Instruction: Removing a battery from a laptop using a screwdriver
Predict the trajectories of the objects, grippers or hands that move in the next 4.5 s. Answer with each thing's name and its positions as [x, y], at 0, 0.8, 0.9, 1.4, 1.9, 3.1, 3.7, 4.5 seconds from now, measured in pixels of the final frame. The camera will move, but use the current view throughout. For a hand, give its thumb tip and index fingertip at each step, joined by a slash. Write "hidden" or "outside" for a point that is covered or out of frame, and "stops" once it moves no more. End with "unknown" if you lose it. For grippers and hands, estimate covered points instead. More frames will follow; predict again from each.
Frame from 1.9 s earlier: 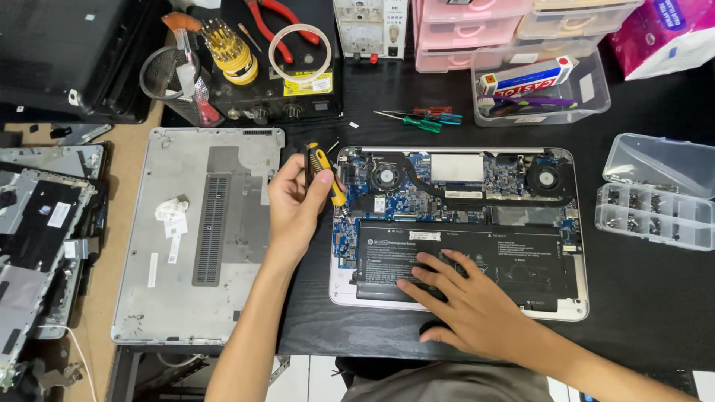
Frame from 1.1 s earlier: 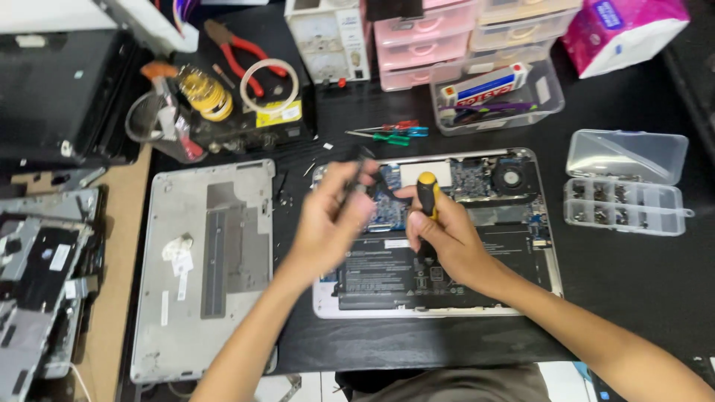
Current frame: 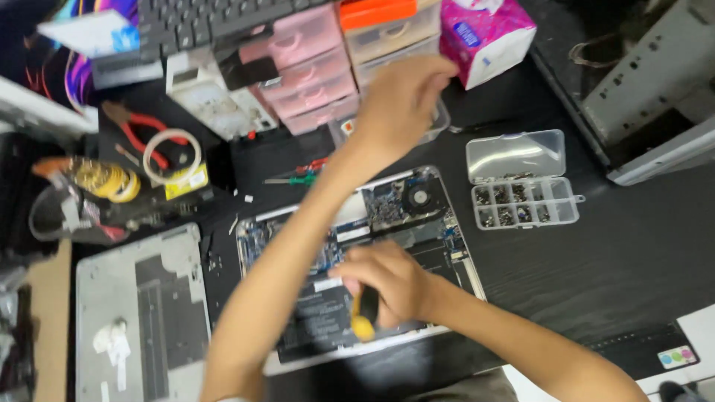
yellow and black screwdriver: [364, 309] [188, 346] [215, 358] [250, 386] [260, 391] [254, 392] outside [296, 364]
left hand: [443, 78]/[458, 75] [176, 352]/[196, 336] [204, 367]/[219, 348] [267, 358]/[247, 370] [268, 364]/[276, 352] [254, 362]/[264, 351] outside [314, 358]/[311, 356]
right hand: [351, 286]/[334, 276] [403, 292]/[385, 268] [434, 296]/[423, 278] [442, 337]/[442, 260] [440, 323]/[457, 255] [475, 305]/[473, 271] [402, 359]/[382, 344] [363, 382]/[345, 344]

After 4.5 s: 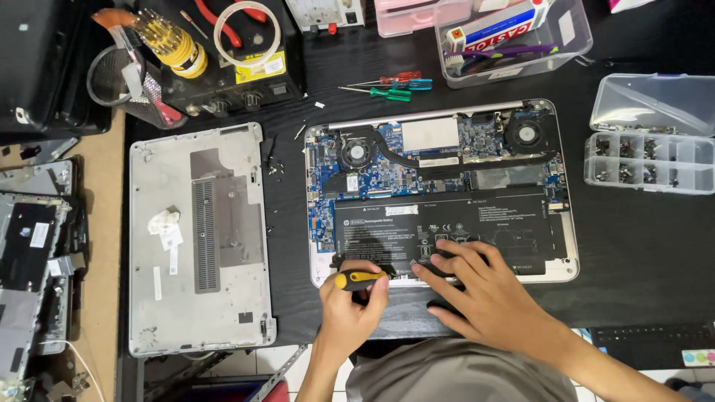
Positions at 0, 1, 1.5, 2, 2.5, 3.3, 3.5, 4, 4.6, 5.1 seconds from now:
yellow and black screwdriver: [362, 279] [395, 296] [375, 291] [384, 284] [388, 286] [387, 280] [394, 279] [388, 287] stops
left hand: [383, 277]/[378, 275] [414, 285]/[389, 289] [390, 289]/[390, 263] [387, 290]/[379, 286] [402, 282]/[377, 291] [400, 283]/[389, 256] [391, 282]/[398, 269] [403, 280]/[399, 264] [394, 282]/[396, 274] [397, 283]/[397, 275]
right hand: [428, 309]/[415, 269] [430, 306]/[419, 270] [373, 295]/[364, 278] [382, 296]/[368, 277] [395, 290]/[375, 283] [396, 278]/[369, 268] [405, 274]/[370, 273] [396, 289]/[365, 278] [397, 299]/[366, 274] [395, 287]/[363, 275]

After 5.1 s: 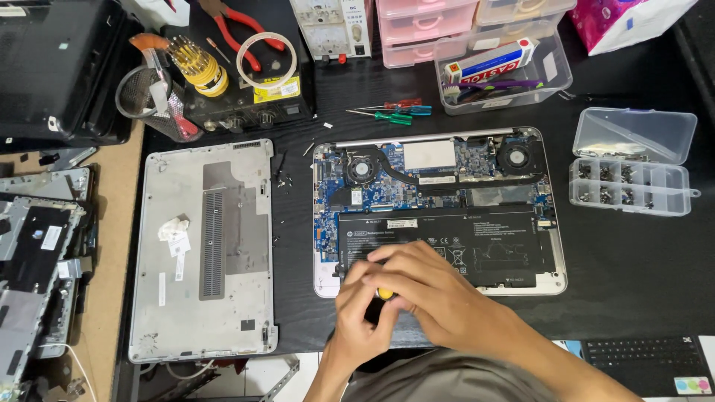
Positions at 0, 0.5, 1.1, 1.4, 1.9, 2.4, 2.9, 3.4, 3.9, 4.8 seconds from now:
yellow and black screwdriver: [385, 293] [391, 283] [393, 287] [390, 280] [387, 282] [387, 278] [391, 277] [359, 269] [379, 271] [345, 274]
left hand: [398, 290]/[397, 283] [394, 287]/[395, 280] [400, 287]/[379, 288] [400, 284]/[401, 279] [393, 287]/[400, 275] [396, 284]/[399, 271] [398, 282]/[396, 278] [377, 276]/[382, 266] [396, 280]/[397, 270] [364, 277]/[368, 274]
right hand: [397, 291]/[368, 280] [398, 295]/[367, 267] [391, 310]/[367, 276] [399, 282]/[371, 267] [402, 279]/[371, 267] [401, 278]/[369, 262] [396, 298]/[363, 259] [409, 275]/[397, 263] [407, 276]/[404, 267] [400, 281]/[409, 288]

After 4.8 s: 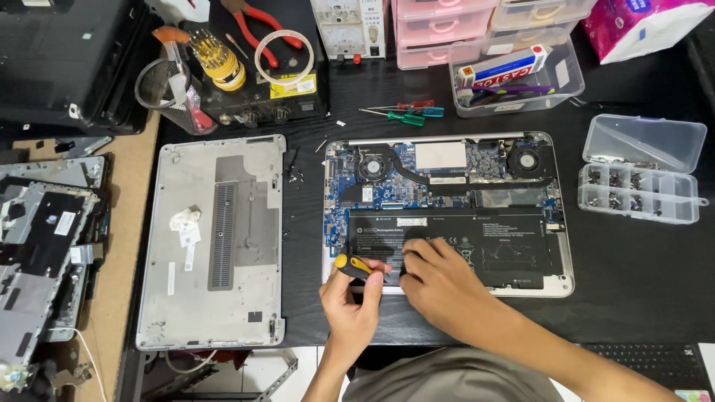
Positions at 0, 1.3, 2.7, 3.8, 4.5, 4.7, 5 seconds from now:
yellow and black screwdriver: [356, 268] [385, 268] [404, 296] [395, 277] [346, 255] stops
left hand: [376, 272]/[379, 269] [406, 275]/[397, 274] [410, 289]/[400, 286] [421, 287]/[397, 279] [379, 263]/[373, 260] stops
right hand: [409, 278]/[418, 285] [442, 248]/[446, 247] [392, 331]/[367, 292] [411, 272]/[380, 265] [403, 292]/[408, 290] [403, 277]/[418, 287] [408, 274]/[420, 285]

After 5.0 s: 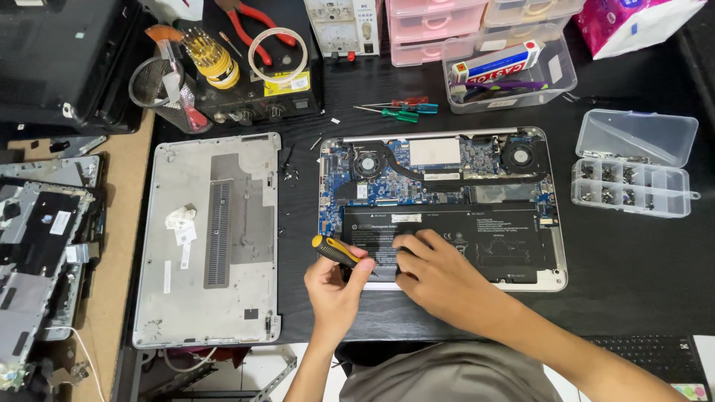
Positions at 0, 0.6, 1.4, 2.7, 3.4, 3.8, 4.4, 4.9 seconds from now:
yellow and black screwdriver: [338, 251] [340, 252] [371, 274] [391, 275] [394, 268] [391, 262] [376, 248] [358, 244]
left hand: [369, 259]/[363, 256] [370, 259]/[367, 256] [398, 279]/[386, 267] [409, 292]/[401, 255] [403, 274]/[384, 273] [404, 273]/[391, 267] [403, 264]/[383, 264] [383, 257]/[371, 250]
right hand: [402, 270]/[414, 281] [402, 274]/[409, 280] [426, 261]/[425, 246] [396, 266]/[383, 268] [384, 288]/[370, 245] [394, 275]/[372, 252] [412, 261]/[397, 248] [395, 272]/[414, 284]

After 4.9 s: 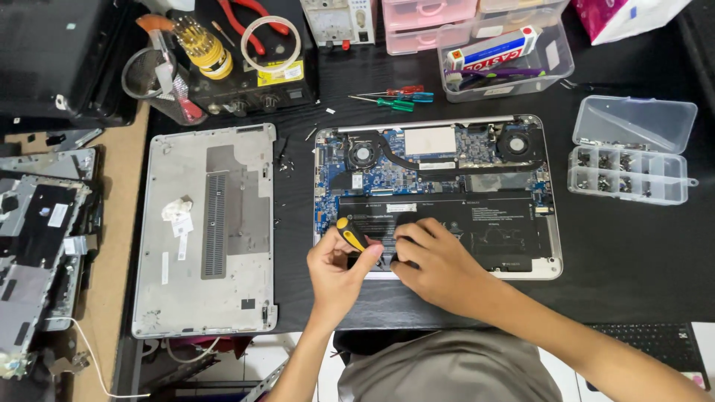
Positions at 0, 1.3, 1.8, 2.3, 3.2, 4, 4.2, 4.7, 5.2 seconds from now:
yellow and black screwdriver: [353, 236] [355, 237] [362, 248] [371, 253] [387, 262] [384, 250] [388, 253] [387, 249] [382, 255]
left hand: [379, 248]/[367, 242] [377, 246]/[367, 246] [385, 254]/[381, 242] [394, 258]/[391, 250] [393, 270]/[391, 258] [396, 267]/[379, 249] [389, 272]/[398, 245] [399, 264]/[399, 248] [406, 267]/[380, 258]
right hand: [389, 263]/[409, 275] [387, 264]/[400, 273] [406, 253]/[409, 252] [411, 245]/[410, 246] [393, 257]/[371, 250] [374, 279]/[361, 241] [388, 249]/[366, 245] [382, 299]/[368, 241] [377, 279]/[375, 247]

